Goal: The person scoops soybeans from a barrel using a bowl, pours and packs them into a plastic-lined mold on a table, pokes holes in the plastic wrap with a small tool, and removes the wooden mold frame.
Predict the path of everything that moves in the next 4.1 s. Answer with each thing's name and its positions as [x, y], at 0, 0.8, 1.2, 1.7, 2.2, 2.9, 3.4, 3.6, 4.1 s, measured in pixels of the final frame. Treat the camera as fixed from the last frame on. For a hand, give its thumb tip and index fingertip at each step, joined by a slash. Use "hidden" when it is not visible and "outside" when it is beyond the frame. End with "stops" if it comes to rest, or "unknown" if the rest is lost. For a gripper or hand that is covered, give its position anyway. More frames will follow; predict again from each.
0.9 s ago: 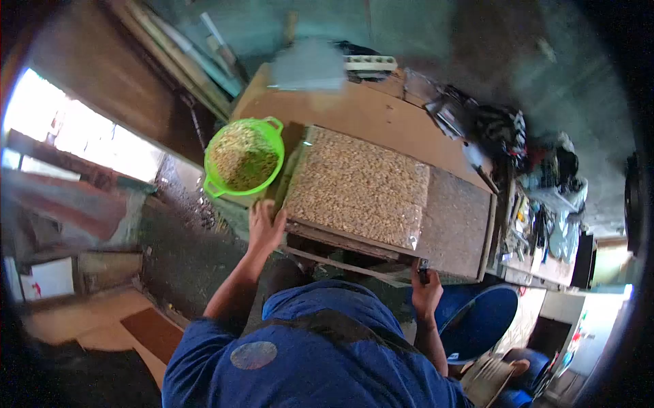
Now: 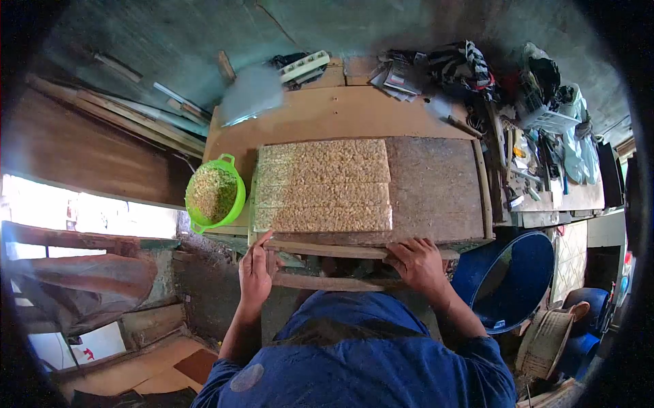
rectangular wooden mold frame: [332, 265] [409, 178] [402, 177] [415, 156] [309, 94] [299, 112] [304, 110] stops
left hand: [258, 247]/[271, 236] [283, 315]/[286, 319] [279, 310]/[282, 314] [267, 304]/[262, 302] [272, 315]/[267, 311] [236, 272]/[237, 263] [226, 228]/[226, 221] [226, 210]/[230, 204] [219, 217]/[219, 213]
right hand: [389, 263]/[392, 247] [421, 191]/[427, 186] [414, 188]/[421, 183] [428, 166]/[434, 161] [326, 84]/[327, 77] [321, 100]/[316, 91] [392, 162]/[393, 152] [423, 219]/[427, 210] [452, 255]/[422, 233]

